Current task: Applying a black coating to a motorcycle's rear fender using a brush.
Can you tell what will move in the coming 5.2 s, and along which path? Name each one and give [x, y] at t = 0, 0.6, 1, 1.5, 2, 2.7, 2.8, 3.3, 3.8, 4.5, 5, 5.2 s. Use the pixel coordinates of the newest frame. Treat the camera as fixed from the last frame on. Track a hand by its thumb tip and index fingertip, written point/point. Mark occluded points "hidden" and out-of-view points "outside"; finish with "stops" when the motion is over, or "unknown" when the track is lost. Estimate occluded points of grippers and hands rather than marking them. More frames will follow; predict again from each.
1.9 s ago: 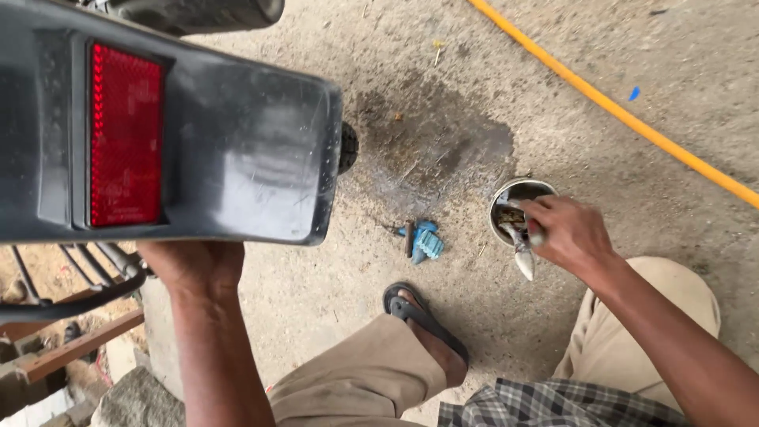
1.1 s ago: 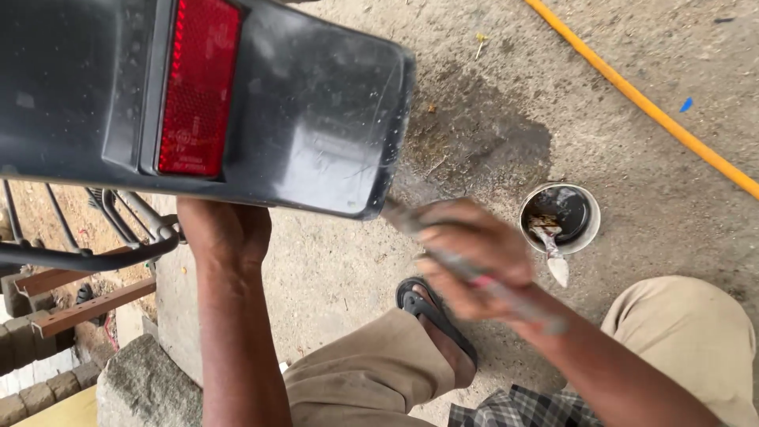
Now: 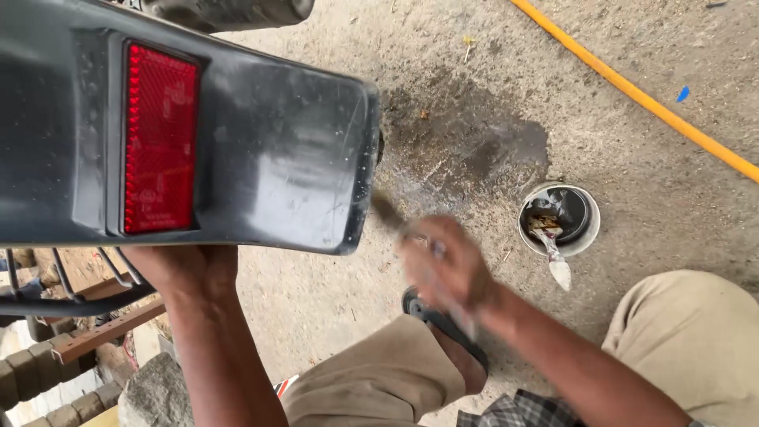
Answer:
paintbrush with red and grey handle: [417, 247] [424, 207] [412, 225] [442, 141] [450, 136] [435, 214] [419, 235] [447, 151] [449, 131] [438, 175] [414, 213] [445, 192]
motorcycle rear wheel with black tyre: [379, 147] [381, 137] [363, 141] [359, 157] [366, 158] [366, 151] [366, 140] [351, 152] [358, 138] [372, 127] [368, 137] [366, 135]
left hand: [131, 174]/[163, 133] [162, 186]/[204, 145] [190, 194]/[231, 150] [225, 193]/[254, 159] [217, 188]/[245, 156] [207, 198]/[237, 159] [207, 200]/[238, 162] [145, 183]/[191, 145] [161, 167]/[211, 129] [193, 151]/[222, 118] [181, 152]/[214, 112] [150, 158]/[197, 109]
right hand: [402, 259]/[398, 245] [419, 232]/[417, 221] [411, 253]/[404, 247] [433, 166]/[425, 156] [442, 158]/[438, 155] [424, 231]/[418, 217] [401, 256]/[396, 239] [427, 173]/[420, 157] [429, 162]/[422, 142] [427, 197]/[422, 186] [401, 239]/[395, 226] [431, 205]/[426, 189]

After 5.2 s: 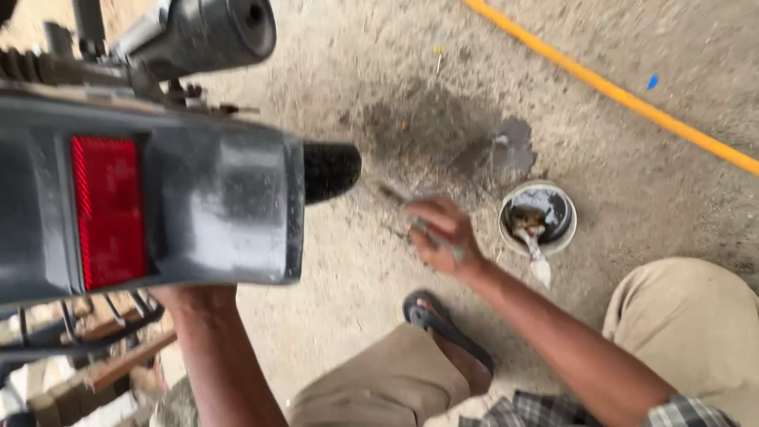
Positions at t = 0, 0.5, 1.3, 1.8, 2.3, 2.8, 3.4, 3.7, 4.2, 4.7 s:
paintbrush with red and grey handle: [413, 216] [452, 220] [551, 239] [544, 256] [492, 305] [492, 305] [492, 305] [492, 305] [492, 305] [584, 269]
motorcycle rear wheel with black tyre: [331, 170] [332, 183] [334, 185] [336, 189] [328, 206] [348, 187] [353, 190] [356, 191] [361, 194] [350, 181]
left hand: [124, 220]/[167, 167] [102, 219]/[135, 181] [158, 264]/[202, 197] [199, 235]/[227, 197] [255, 189]/[235, 174] [201, 212]/[212, 164] [223, 212]/[233, 186] [242, 215]/[257, 196] [198, 218]/[224, 193] [184, 236]/[211, 172]
right hand: [412, 224]/[405, 209] [444, 225]/[444, 212] [548, 243]/[549, 224] [563, 251]/[590, 208] [476, 333]/[477, 311] [392, 255]/[388, 220] [340, 239]/[350, 220] [357, 264]/[354, 242] [582, 222]/[623, 187] [586, 219]/[598, 209]

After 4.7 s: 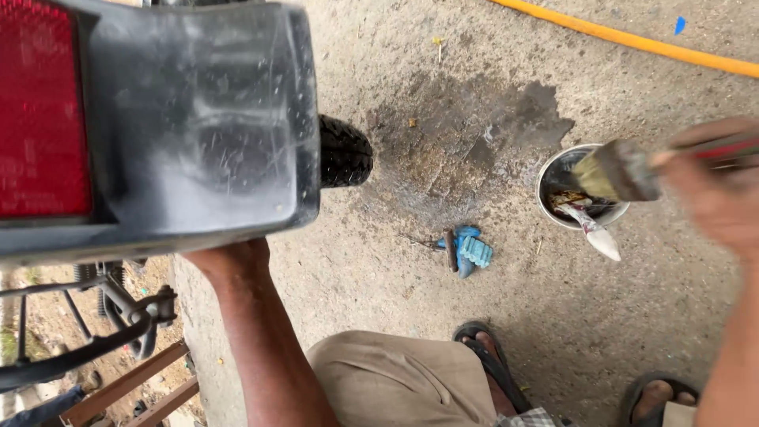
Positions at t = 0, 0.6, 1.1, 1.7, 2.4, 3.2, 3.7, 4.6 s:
paintbrush with red and grey handle: [658, 164] [388, 294] [350, 299] [633, 179] [629, 169] stops
light blue ribbed scrubber: [476, 251] [476, 251] [476, 251] [476, 251] [482, 246] [406, 203] hidden hidden
left hand: [146, 214]/[185, 150] [172, 210]/[198, 163] [181, 193]/[197, 154] [185, 190]/[189, 144] [206, 191]/[215, 162] [260, 197]/[254, 181] [297, 205]/[310, 206] [287, 215]/[271, 185]
right hand: [619, 175]/[629, 163] [370, 336]/[375, 321] [346, 363]/[341, 348] [636, 178]/[645, 164] [487, 267]/[492, 236] [416, 181]/[411, 171] [420, 194]/[422, 191] [397, 172]/[402, 187]

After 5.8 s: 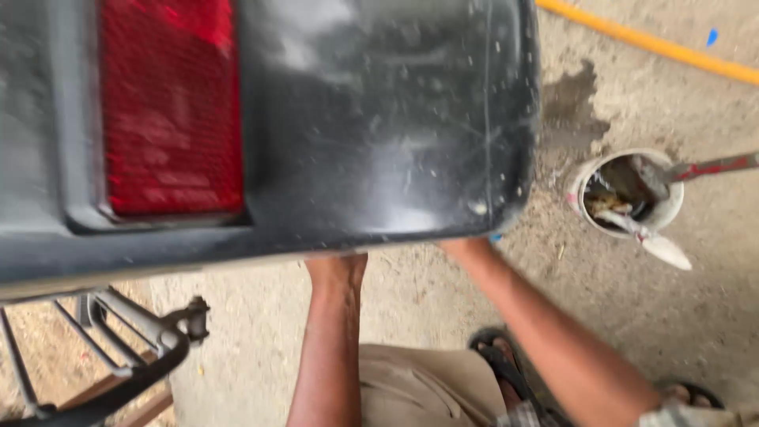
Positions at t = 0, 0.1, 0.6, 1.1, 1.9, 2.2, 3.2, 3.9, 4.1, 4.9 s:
left hand: [311, 200]/[324, 186] [299, 194]/[315, 178] [316, 193]/[331, 172] [289, 184]/[304, 163] [257, 183]/[277, 168] [307, 194]/[327, 183] [208, 223]/[243, 172] [268, 202]/[287, 184] [225, 205]/[255, 163] [254, 197]/[270, 171]
right hand: [400, 205]/[407, 196] [406, 208]/[412, 195] [395, 208]/[416, 184] [454, 123]/[472, 120] [425, 196]/[426, 185] [430, 159]/[417, 176] [391, 160]/[407, 123] [336, 195]/[368, 141] [390, 156]/[408, 136] [375, 193]/[383, 175]

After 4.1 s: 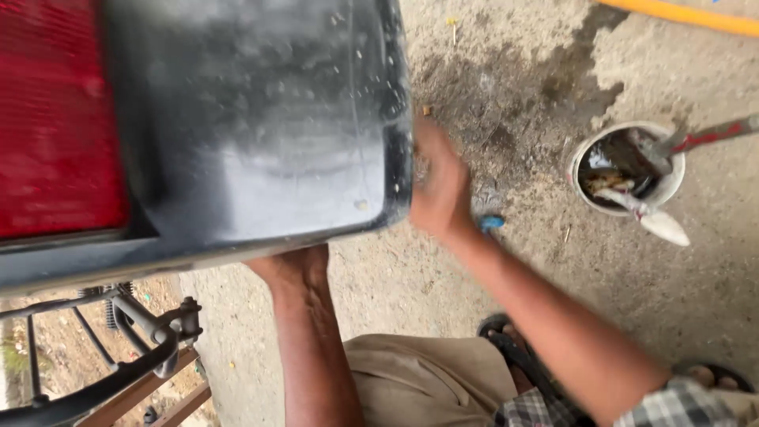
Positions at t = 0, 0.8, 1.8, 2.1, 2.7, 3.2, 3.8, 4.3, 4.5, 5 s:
left hand: [225, 205]/[256, 166] [253, 197]/[270, 172] [215, 226]/[251, 166] [265, 200]/[289, 171] [204, 213]/[250, 161] [258, 206]/[281, 179] [207, 225]/[245, 170] [261, 210]/[286, 183] [218, 207]/[256, 166] [260, 200]/[284, 174]
right hand: [377, 152]/[395, 131] [364, 189]/[369, 171] [381, 173]/[396, 141] [369, 139]/[380, 137] [382, 152]/[393, 132] [360, 194]/[372, 155] [378, 188]/[391, 152] [377, 185]/[390, 145] [375, 147]/[380, 120] [379, 129]/[381, 110]

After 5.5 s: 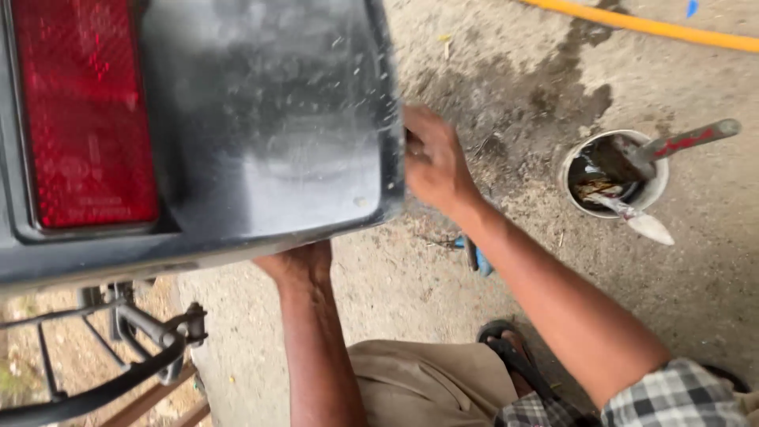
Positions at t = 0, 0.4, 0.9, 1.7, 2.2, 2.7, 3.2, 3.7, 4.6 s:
light blue ribbed scrubber: hidden hidden hidden hidden hidden [399, 163] [392, 142] [402, 153] [399, 170]
left hand: [241, 209]/[264, 176] [218, 218]/[254, 172] [220, 213]/[252, 175] [227, 204]/[254, 172] [270, 216]/[291, 194] [267, 214]/[279, 193] [221, 219]/[240, 187] [247, 219]/[271, 187] [223, 224]/[253, 180]
right hand: [378, 149]/[372, 135] [371, 178]/[379, 145] [375, 189]/[382, 155] [381, 149]/[375, 139] [365, 183]/[378, 155] [385, 173]/[395, 138] [388, 145]/[378, 138] [384, 166]/[384, 138] [376, 196]/[381, 166]

